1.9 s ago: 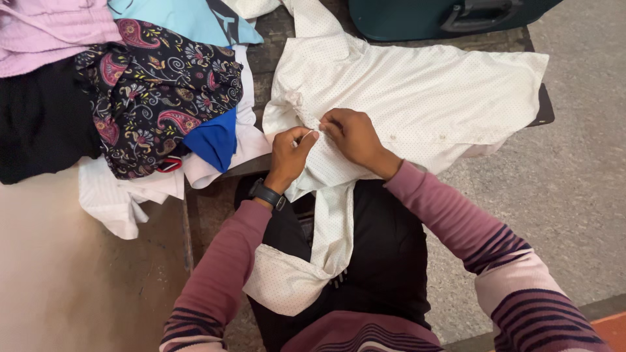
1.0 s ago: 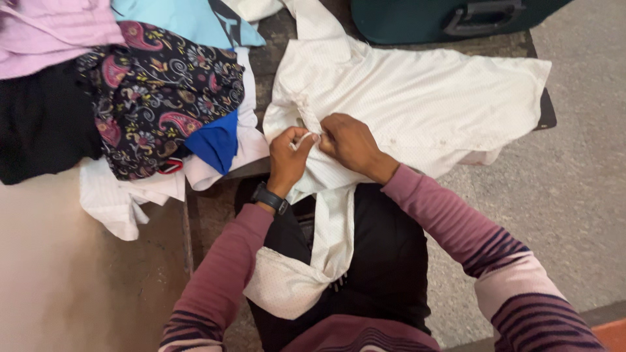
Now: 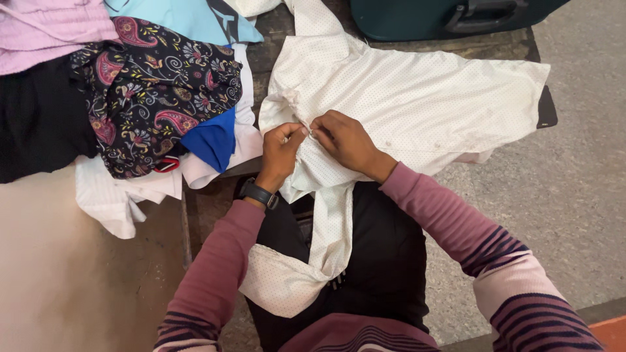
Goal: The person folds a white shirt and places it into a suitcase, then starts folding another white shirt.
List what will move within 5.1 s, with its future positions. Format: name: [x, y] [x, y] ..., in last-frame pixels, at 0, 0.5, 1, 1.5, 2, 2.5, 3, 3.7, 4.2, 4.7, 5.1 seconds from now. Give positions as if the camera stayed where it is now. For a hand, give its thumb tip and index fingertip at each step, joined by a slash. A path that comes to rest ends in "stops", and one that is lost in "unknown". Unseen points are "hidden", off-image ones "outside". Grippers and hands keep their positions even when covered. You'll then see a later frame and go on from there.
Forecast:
white dotted long-sleeved shirt: [379, 108] [378, 110] [378, 109] [378, 109] [377, 109] [379, 109] [383, 114] [363, 115] [355, 114] [358, 109] [359, 110]
left hand: [306, 130]/[310, 132] [312, 134]/[312, 131] [315, 136]/[315, 128] [312, 134]/[312, 128] [310, 132]/[299, 123] [314, 137]/[311, 129] [290, 128]/[284, 125] [285, 134]/[276, 131] [289, 135]/[281, 122] [305, 148]/[309, 136] [318, 141]/[313, 133]
right hand: [313, 134]/[314, 129] [319, 128]/[318, 129] [322, 125]/[321, 133] [322, 128]/[321, 131] [317, 133]/[316, 136] [323, 122]/[320, 125] [343, 97]/[337, 94] [377, 84]/[406, 53] [368, 81]/[397, 50] [315, 143]/[325, 130] [322, 129]/[330, 139]

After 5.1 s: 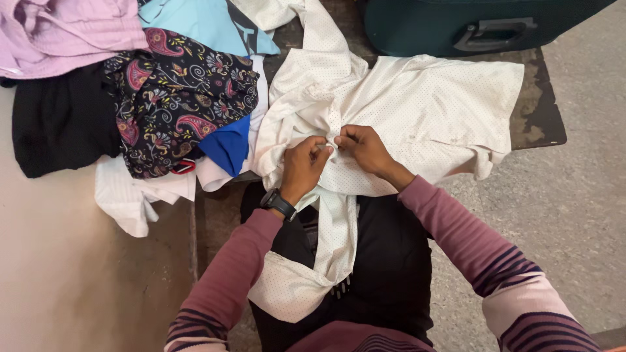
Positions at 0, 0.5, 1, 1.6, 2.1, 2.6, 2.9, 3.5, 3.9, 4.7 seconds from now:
left hand: [331, 150]/[326, 143] [328, 147]/[323, 149] [326, 144]/[321, 145] [326, 148]/[324, 147] [340, 159]/[330, 156] [330, 150]/[329, 147] [333, 148]/[331, 143] [329, 148]/[328, 142] stops
right hand: [335, 138]/[342, 149] [333, 141]/[334, 144] [335, 146]/[340, 145] [337, 139]/[339, 143] [341, 132]/[334, 128] [339, 151]/[341, 145] [341, 141]/[344, 138] [339, 140]/[338, 139] [339, 141]/[335, 140] [334, 148]/[333, 151]

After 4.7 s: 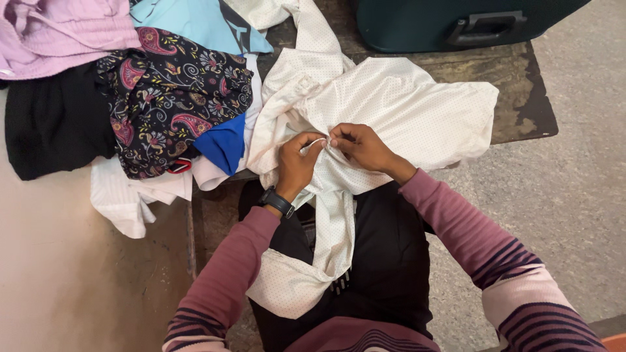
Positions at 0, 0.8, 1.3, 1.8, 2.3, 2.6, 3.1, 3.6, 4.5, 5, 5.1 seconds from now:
white dotted long-sleeved shirt: [359, 119] [357, 123] [351, 124] stops
left hand: [323, 141]/[324, 139] [334, 157]/[332, 158] [317, 137]/[316, 141] [337, 149]/[326, 138] [327, 147]/[327, 142] [331, 143]/[327, 147] [330, 142]/[327, 148] [328, 144]/[326, 151] [331, 144]/[329, 147] [303, 128]/[304, 130] [304, 130]/[305, 132]
right hand: [332, 142]/[331, 145] [343, 124]/[336, 119] [350, 157]/[354, 152] [338, 139]/[336, 140] [336, 139]/[335, 141] [336, 139]/[334, 142] [334, 143]/[334, 142] [333, 148]/[336, 144] [337, 138]/[335, 139] [346, 148]/[353, 141] [348, 146]/[351, 141]

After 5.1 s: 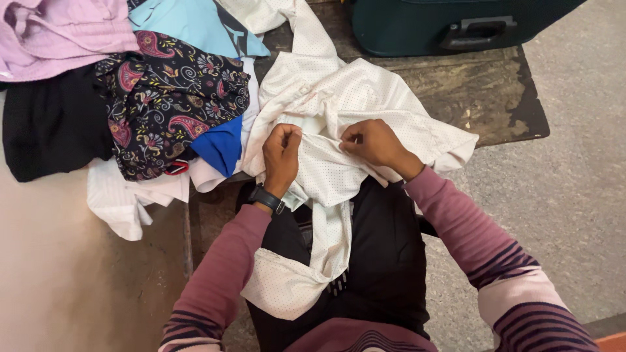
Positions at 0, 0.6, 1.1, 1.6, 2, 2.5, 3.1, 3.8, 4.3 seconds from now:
left hand: [298, 132]/[299, 135] [324, 143]/[316, 130] [295, 126]/[310, 130] [326, 145]/[322, 136] [320, 143]/[320, 142] [316, 140]/[315, 138] [325, 142]/[324, 142] stops
right hand: [342, 149]/[345, 143] [338, 126]/[334, 128] [349, 116]/[347, 120] [339, 126]/[336, 131] [336, 150]/[335, 146] [356, 117]/[358, 113] [332, 137]/[333, 135] [328, 143]/[332, 136] [333, 140]/[334, 148]

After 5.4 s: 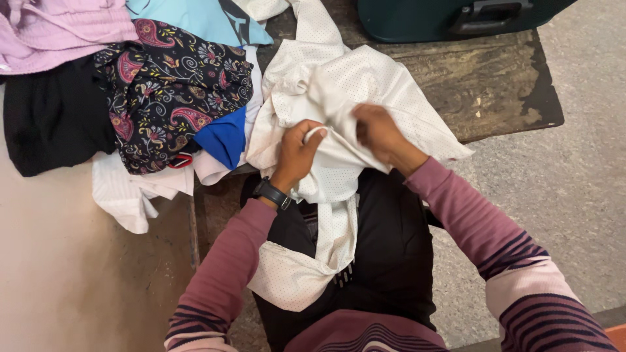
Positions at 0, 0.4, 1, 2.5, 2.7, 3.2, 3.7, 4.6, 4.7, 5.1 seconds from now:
left hand: [323, 131]/[325, 131] [306, 119]/[303, 103] [312, 124]/[308, 111] [292, 115]/[300, 116] [313, 116]/[312, 118] [322, 128]/[320, 119] [317, 129]/[316, 120] [326, 130]/[324, 127] [325, 129]/[322, 125] [321, 128]/[322, 125]
right hand: [355, 111]/[353, 117] [341, 153]/[340, 150] [322, 181]/[315, 168] [329, 138]/[342, 97] [329, 142]/[337, 111] [339, 137]/[334, 126] [336, 122]/[335, 119] [335, 124]/[335, 125] [334, 125]/[333, 126] [333, 127]/[328, 121]

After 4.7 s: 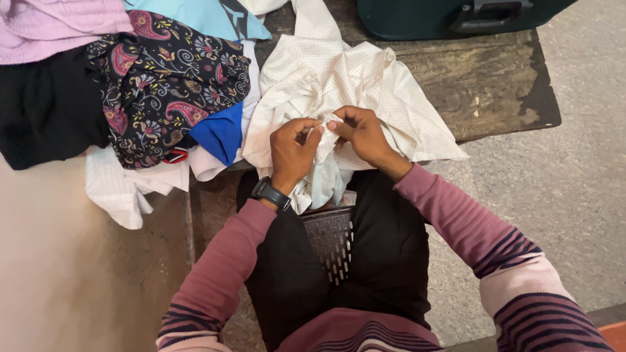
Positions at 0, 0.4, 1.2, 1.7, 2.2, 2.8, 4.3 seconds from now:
white dotted long-sleeved shirt: [342, 110] [342, 110] [340, 113] [339, 118] [343, 146] [346, 202] [345, 203]
left hand: [321, 128]/[317, 124] [317, 127]/[317, 124] [309, 125]/[305, 118] [278, 131]/[264, 99] [318, 145]/[312, 134] [335, 180]/[329, 181] [320, 130]/[315, 116]
right hand: [329, 124]/[329, 126] [329, 126]/[324, 120] [335, 146]/[320, 159] [328, 312]/[319, 309] [325, 163]/[319, 130] [340, 125]/[337, 124] [334, 131]/[328, 112]

